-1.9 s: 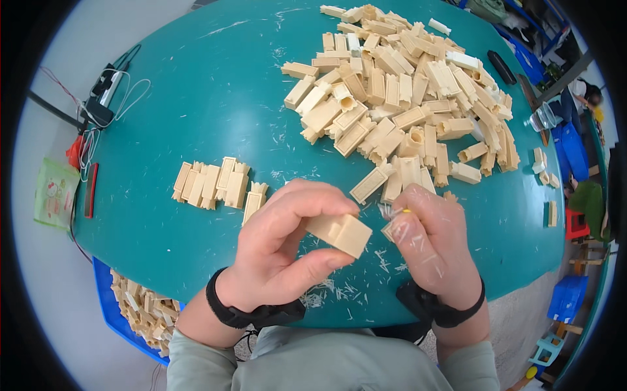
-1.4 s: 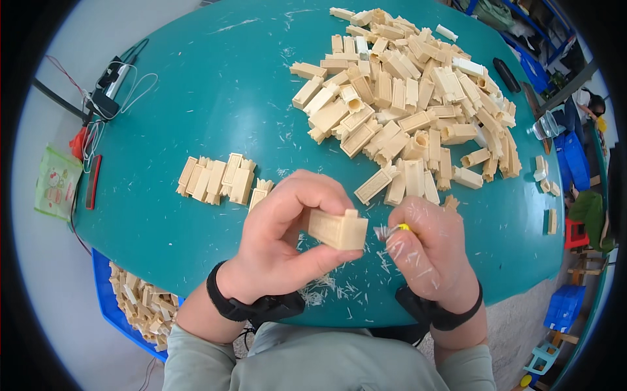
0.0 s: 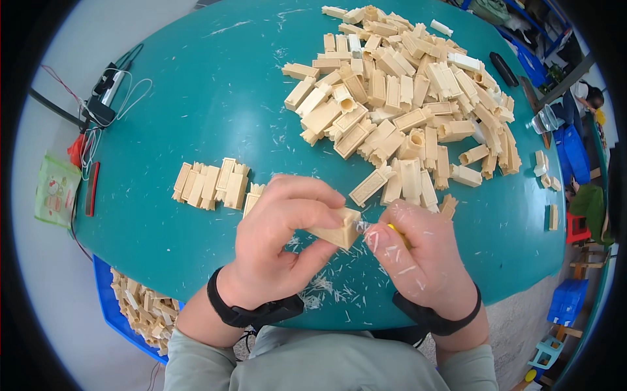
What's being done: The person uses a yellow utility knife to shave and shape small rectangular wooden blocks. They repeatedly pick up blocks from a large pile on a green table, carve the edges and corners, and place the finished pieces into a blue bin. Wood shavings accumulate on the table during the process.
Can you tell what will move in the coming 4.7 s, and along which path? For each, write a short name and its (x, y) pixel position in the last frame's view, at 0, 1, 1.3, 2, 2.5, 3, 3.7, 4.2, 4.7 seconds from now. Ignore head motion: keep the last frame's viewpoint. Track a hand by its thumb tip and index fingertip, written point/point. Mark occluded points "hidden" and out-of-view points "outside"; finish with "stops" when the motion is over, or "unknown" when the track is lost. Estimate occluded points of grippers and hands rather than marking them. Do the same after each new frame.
yellow utility knife: (393, 230) (395, 228) (393, 211) (403, 227) (406, 230) (378, 239) (380, 237) (384, 232) hidden
beige rectangular block: (335, 228) (335, 228) (338, 235) (340, 205) (342, 238) (349, 193) (344, 188) (350, 193) (284, 189)
left hand: (337, 238)/(334, 218) (338, 237)/(340, 233) (344, 242)/(340, 227) (323, 208)/(309, 172) (342, 246)/(336, 191) (333, 230)/(327, 223) (321, 230)/(322, 227) (334, 233)/(322, 229) (285, 196)/(280, 184)
right hand: (363, 237)/(386, 241) (363, 232)/(393, 236) (376, 216)/(398, 227) (365, 231)/(379, 216) (365, 240)/(382, 225) (349, 252)/(373, 245) (345, 248)/(376, 241) (349, 242)/(379, 235) (425, 188)/(415, 197)

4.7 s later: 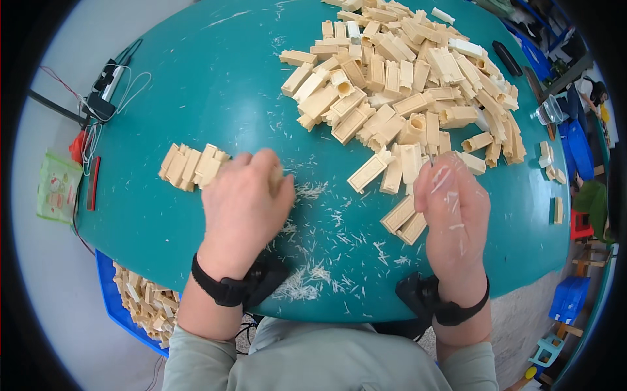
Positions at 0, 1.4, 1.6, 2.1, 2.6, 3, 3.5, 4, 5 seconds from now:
yellow utility knife: hidden (395, 219) (417, 208) (416, 209) (387, 228) (375, 233) (378, 225) stops
beige rectangular block: (275, 176) (231, 187) stops
beige rectangular block: (369, 171) (345, 198) (355, 191) (356, 198) (350, 177) (351, 177) (347, 178) (346, 180) (305, 209)
bunch of beige blocks: (197, 167) (184, 170) stops
left hand: (279, 184)/(274, 172) (331, 222)/(316, 160) (328, 216)/(318, 168) (328, 227)/(325, 203) (324, 225)/(318, 212) (327, 231)/(319, 219) (327, 232)/(315, 225) (326, 225)/(313, 217) (331, 230)/(298, 184)
right hand: (423, 171)/(413, 182) (348, 233)/(366, 206) (354, 226)/(386, 193) (363, 219)/(390, 172) (348, 245)/(373, 225) (336, 247)/(366, 235) (336, 239)/(372, 225) (345, 234)/(377, 223) (354, 235)/(372, 229)

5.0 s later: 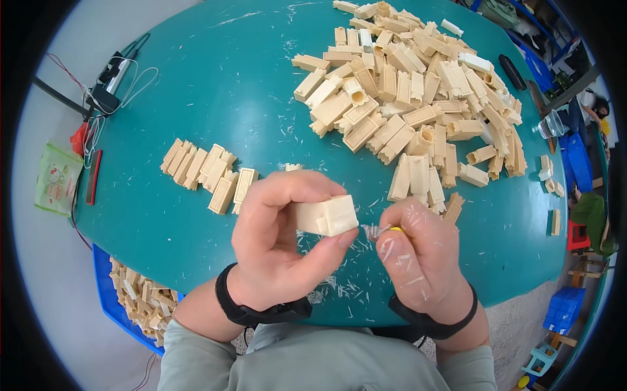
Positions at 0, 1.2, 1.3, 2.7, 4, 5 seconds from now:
yellow utility knife: (395, 230) (409, 216) (407, 221) (403, 232) (404, 204) (407, 228)
beige rectangular block: (326, 215) (334, 233) (334, 232) (337, 236) (353, 231) (342, 229)
left hand: (347, 236)/(322, 191) (353, 258)/(340, 216) (353, 254)/(338, 212) (354, 258)/(348, 216) (358, 265)/(361, 212) (356, 256)/(348, 213)
right hand: (369, 241)/(384, 236) (379, 225)/(398, 227) (378, 232)/(397, 231) (367, 250)/(401, 237) (389, 207)/(408, 219) (372, 245)/(405, 232)

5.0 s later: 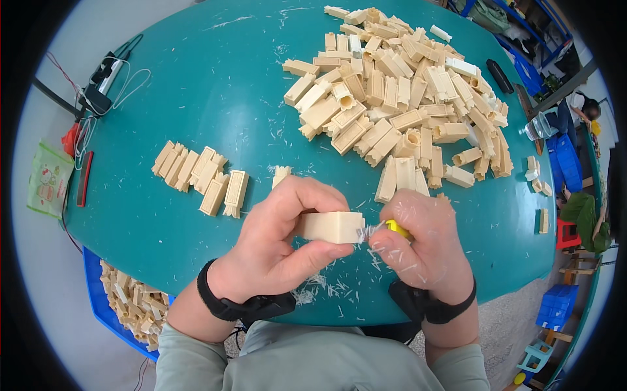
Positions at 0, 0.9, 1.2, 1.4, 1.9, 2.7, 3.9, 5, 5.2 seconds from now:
yellow utility knife: (394, 226) (393, 217) (398, 209) hidden hidden hidden hidden (502, 192) (491, 181)
beige rectangular block: (331, 227) (331, 214) (343, 222) (334, 222) (215, 174) hidden hidden hidden hidden
beige rectangular block: hidden hidden hidden hidden hidden hidden hidden (416, 235) (414, 220)
left hand: (345, 252)/(337, 212) (337, 227)/(328, 203) (344, 236)/(342, 218) (349, 235)/(343, 206) (234, 179)/(221, 156) (243, 206)/(222, 134) (101, 249)/(95, 239) (399, 233)/(399, 215) (392, 238)/(391, 218)
right hand: (360, 242)/(392, 230) (363, 221)/(385, 230) (372, 208)/(393, 220) (383, 189)/(401, 209) (393, 170)/(400, 190) (382, 176)/(393, 192) (400, 168)/(393, 172) (481, 177)/(478, 187) (473, 167)/(467, 179)

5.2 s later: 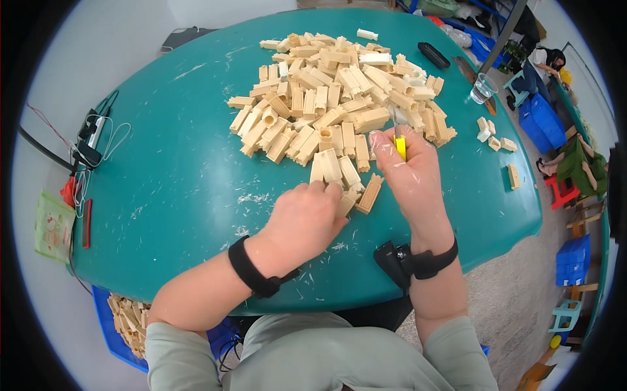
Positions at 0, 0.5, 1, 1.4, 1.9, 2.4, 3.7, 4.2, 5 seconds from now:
yellow utility knife: (401, 146) (403, 148) (361, 164) (391, 154) (343, 152) (345, 168) (312, 185) (303, 200) (304, 200)
beige rectangular block: hidden (297, 191) (296, 192) (294, 188) (299, 194) (297, 187) (282, 168) (283, 171) (278, 171)
beige rectangular block: (348, 201) (305, 200) (309, 206) stops
left hand: (335, 222)/(327, 203) (293, 212)/(288, 187) (297, 224)/(298, 207) (290, 200)/(283, 200) (278, 196)/(275, 193) (281, 194)/(281, 167) (271, 189)/(258, 173) (272, 202)/(259, 187) (271, 201)/(258, 193)
right hand: (373, 139)/(378, 151) (383, 143)/(389, 156) (348, 163)/(358, 165) (358, 145)/(362, 144) (327, 156)/(336, 138) (315, 182)/(313, 163) (293, 194)/(306, 187) (280, 210)/(303, 203) (286, 205)/(303, 201)

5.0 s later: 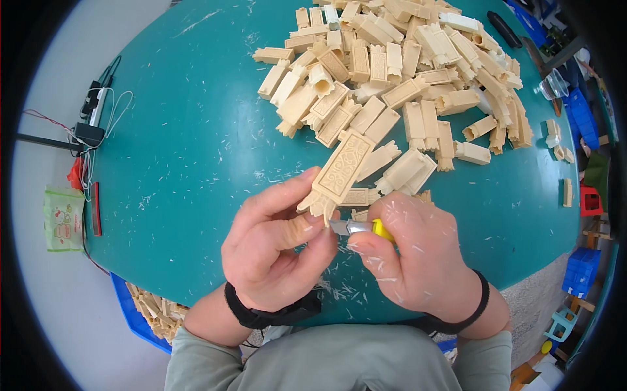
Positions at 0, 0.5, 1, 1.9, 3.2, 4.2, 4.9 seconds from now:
yellow utility knife: (379, 228) (381, 222) (427, 209) (428, 227) (398, 235) (405, 222) (404, 232)
beige rectangular block: (338, 174) (336, 171) (358, 187) (331, 206) (323, 235) (312, 226) (332, 226)
left hand: (328, 222)/(314, 221) (329, 217)/(314, 221) (338, 228)/(316, 228) (346, 237)/(341, 184) (348, 248)/(307, 219) (354, 257)/(317, 198) (346, 257)/(328, 207)
right hand: (354, 236)/(376, 226) (349, 232)/(380, 219) (382, 225)/(401, 209) (377, 250)/(394, 198) (358, 253)/(390, 235) (374, 242)/(397, 228) (365, 255)/(399, 232)

